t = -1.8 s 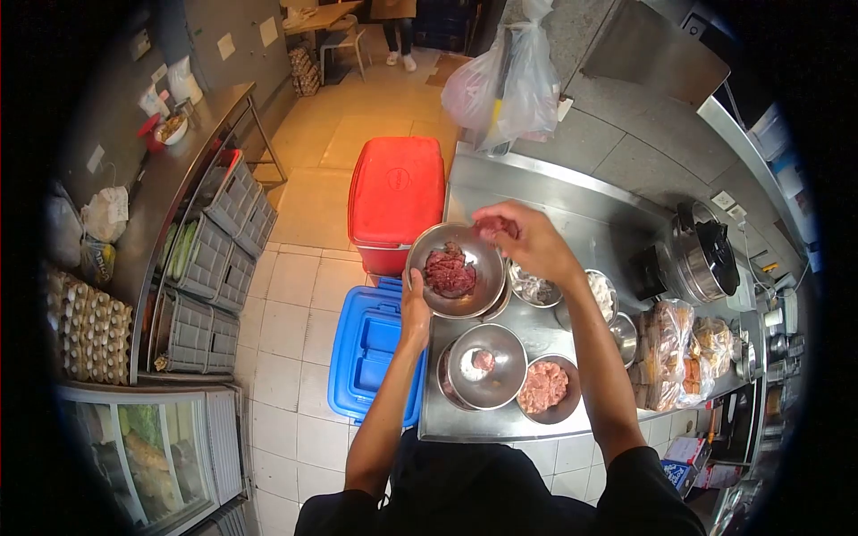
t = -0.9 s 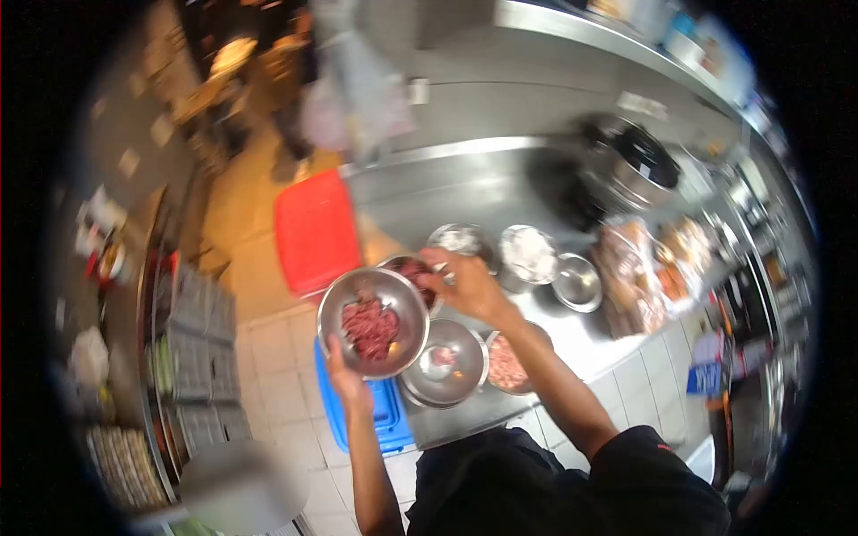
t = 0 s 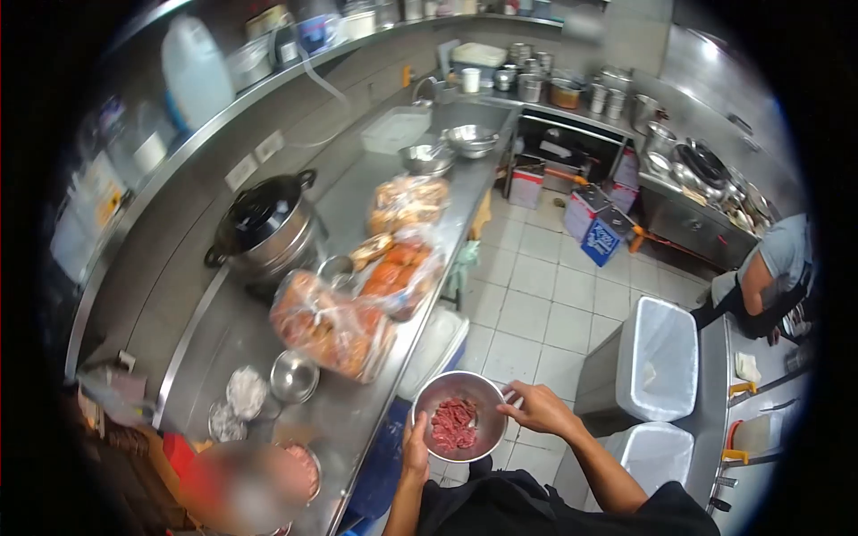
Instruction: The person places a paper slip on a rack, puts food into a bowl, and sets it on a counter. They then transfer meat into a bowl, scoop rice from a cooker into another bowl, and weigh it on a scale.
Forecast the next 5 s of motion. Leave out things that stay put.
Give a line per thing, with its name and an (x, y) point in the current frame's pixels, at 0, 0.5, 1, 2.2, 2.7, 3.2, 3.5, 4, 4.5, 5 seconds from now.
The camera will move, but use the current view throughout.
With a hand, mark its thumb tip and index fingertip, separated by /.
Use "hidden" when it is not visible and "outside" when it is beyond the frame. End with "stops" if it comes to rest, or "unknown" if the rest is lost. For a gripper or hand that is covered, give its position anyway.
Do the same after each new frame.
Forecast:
steel bowl of sliced red meat: (459, 415) (581, 370) (605, 330) (563, 243) (578, 264) (602, 329) (588, 417) outside outside outside
steel mixing bowl with metal tongs: (426, 158) (426, 158) (424, 156) (461, 140) (457, 145) (577, 189) (664, 313) (668, 495) (730, 518) (778, 456)
steel mixing bowl with dark-handled utensil: (471, 139) (471, 139) (471, 139) (471, 139) (475, 147) (612, 192) (680, 343) (667, 529) outside hidden
left hand: (421, 415)/(425, 405) (567, 336)/(567, 338) (427, 153)/(433, 176) (450, 151)/(439, 152) (459, 163)/(456, 164) (559, 206)/(561, 208) (639, 306)/(638, 310) (653, 479)/(651, 479) (715, 515)/(713, 514) (765, 468)/(763, 464)
right hand: (500, 409)/(508, 397) (603, 395)/(604, 401) (611, 347)/(611, 351) (577, 255)/(581, 254) (588, 279)/(592, 279) (594, 348)/(593, 352) (567, 430)/(564, 436) outside outside outside

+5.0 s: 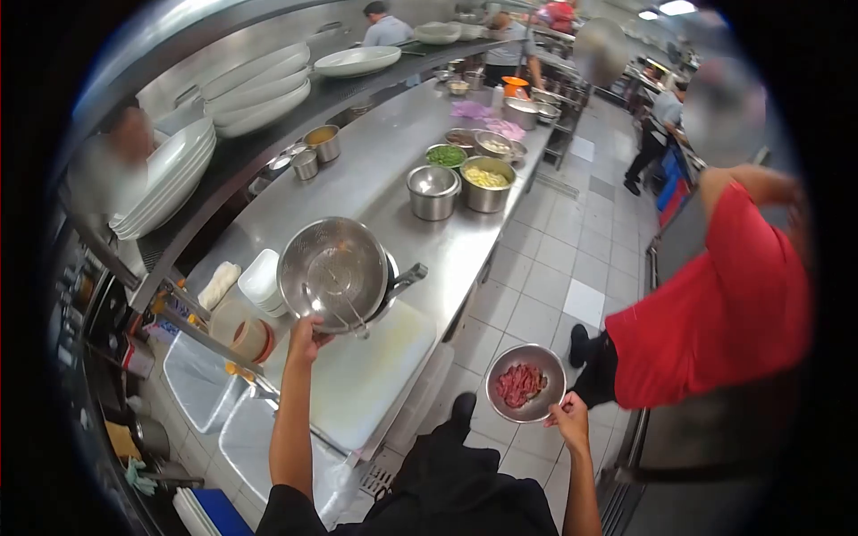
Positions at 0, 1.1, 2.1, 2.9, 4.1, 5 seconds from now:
steel bowl of sliced red meat: (526, 383) (565, 165) (550, 153) (545, 154) (526, 78) (514, 80)
steel mixing bowl with metal tongs: (332, 275) (364, 151) (363, 147) (357, 150) (350, 169) (350, 169)
steel mixing bowl with dark-handled utensil: (382, 279) (388, 148) (367, 140) stops
left hand: (320, 318)/(321, 316) (362, 163)/(357, 170) (372, 134)/(372, 144) (358, 160)/(350, 157) (401, 142)/(394, 153) (520, 70)/(513, 74)
right hand: (552, 407)/(560, 407) (581, 173)/(585, 174) (566, 160)/(569, 161) (561, 159)/(565, 160) (536, 81)/(537, 83) (526, 106)/(524, 107)

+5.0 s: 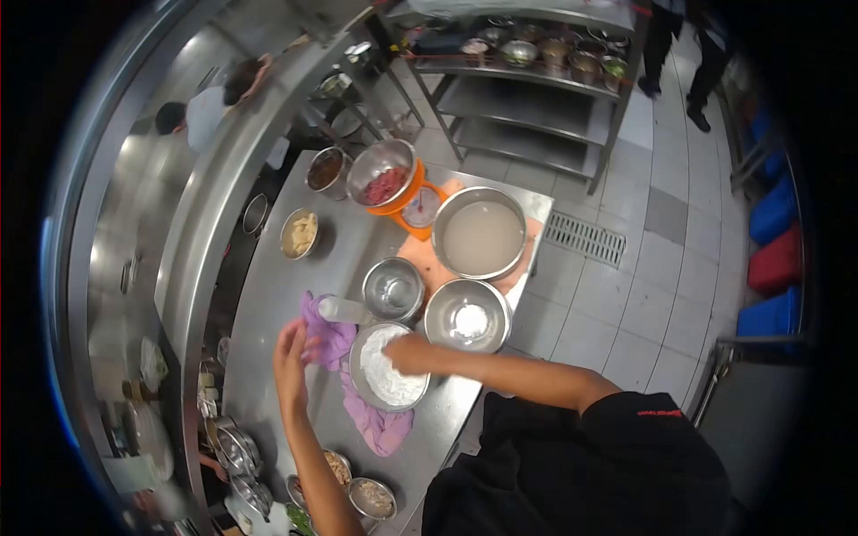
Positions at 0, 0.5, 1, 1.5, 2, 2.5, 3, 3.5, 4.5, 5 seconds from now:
steel bowl of sliced red meat: (382, 174) (382, 174) (385, 175) (337, 499) outside outside outside outside outside outside
left hand: (300, 330)/(302, 322) (366, 195)/(359, 209) (382, 203)/(381, 197) (352, 523)/(336, 510) outside outside outside outside outside outside
right hand: (395, 362)/(395, 357) (401, 381)/(403, 378) (389, 382)/(389, 380) (407, 378)/(407, 379) (385, 372)/(384, 373) outside outside outside outside outside

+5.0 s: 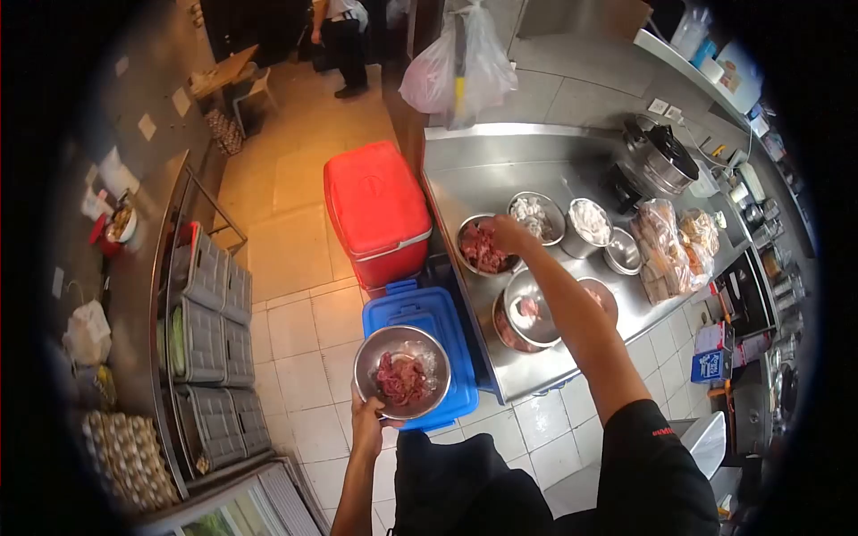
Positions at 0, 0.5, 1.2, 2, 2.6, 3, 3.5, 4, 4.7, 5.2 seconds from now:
steel bowl of sliced red meat: (402, 373) (418, 294) (496, 334) outside outside outside (403, 377) (398, 348) (453, 400) (426, 367)
piece of red meat: hidden hidden hidden hidden hidden hidden hidden (485, 212) (507, 244) (523, 219)
left hand: (381, 403)/(365, 374) (395, 315)/(388, 293) (464, 352)/(459, 309) outside outside outside/(541, 516) (375, 393)/(370, 356) (368, 363)/(364, 329) (420, 407)/(426, 372) (396, 379)/(397, 342)
right hand: (495, 239)/(485, 229) (505, 221)/(502, 213) (526, 341)/(517, 315) outside outside outside (481, 233)/(487, 236) (487, 205)/(492, 207) (509, 244)/(509, 239) (523, 218)/(518, 214)

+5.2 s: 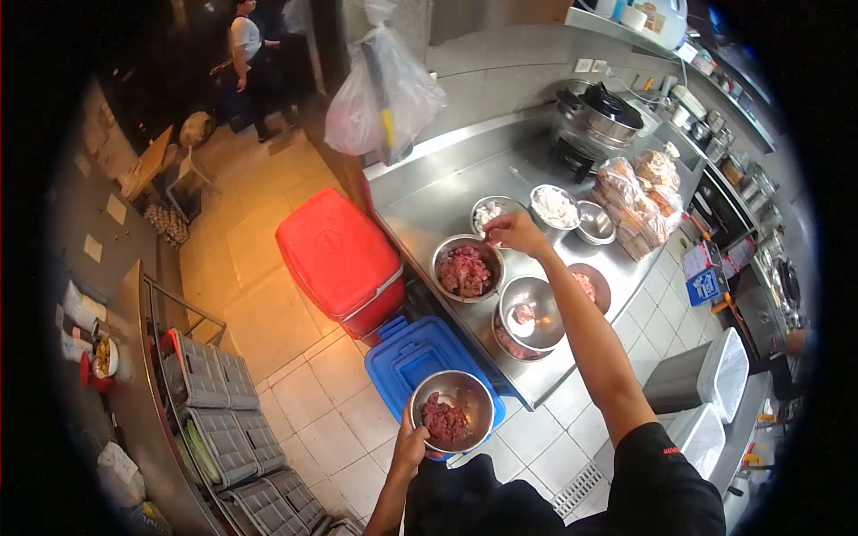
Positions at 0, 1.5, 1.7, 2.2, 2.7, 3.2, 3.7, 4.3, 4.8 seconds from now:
steel bowl of sliced red meat: (452, 411) outside outside outside hidden hidden hidden hidden hidden
left hand: (429, 433)/(415, 397) outside outside outside unknown
right hand: (493, 236)/(487, 232) outside outside outside unknown

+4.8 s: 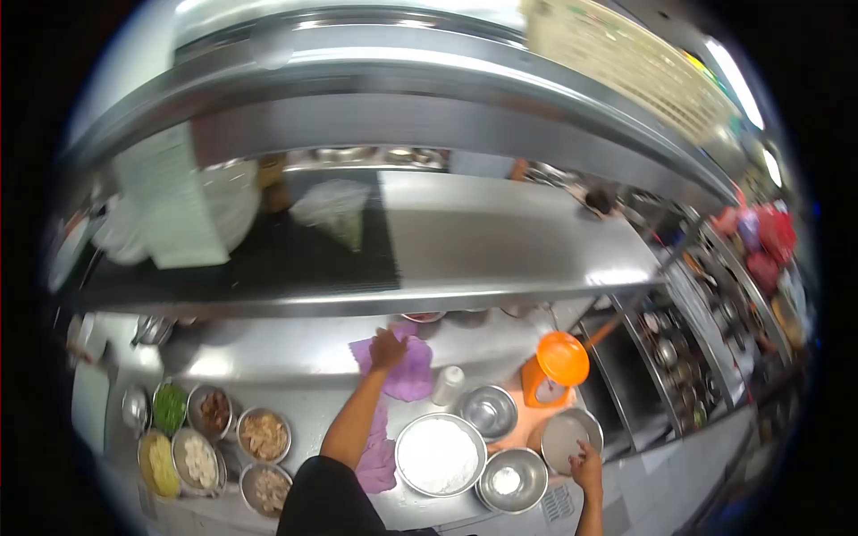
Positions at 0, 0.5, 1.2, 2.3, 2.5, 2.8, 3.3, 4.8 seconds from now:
left hand: (405, 338)/(393, 326) (385, 510)/(383, 503) outside outside/(684, 534) outside unknown
right hand: (571, 460)/(578, 444) (559, 456)/(560, 457) (562, 450)/(562, 449) outside unknown

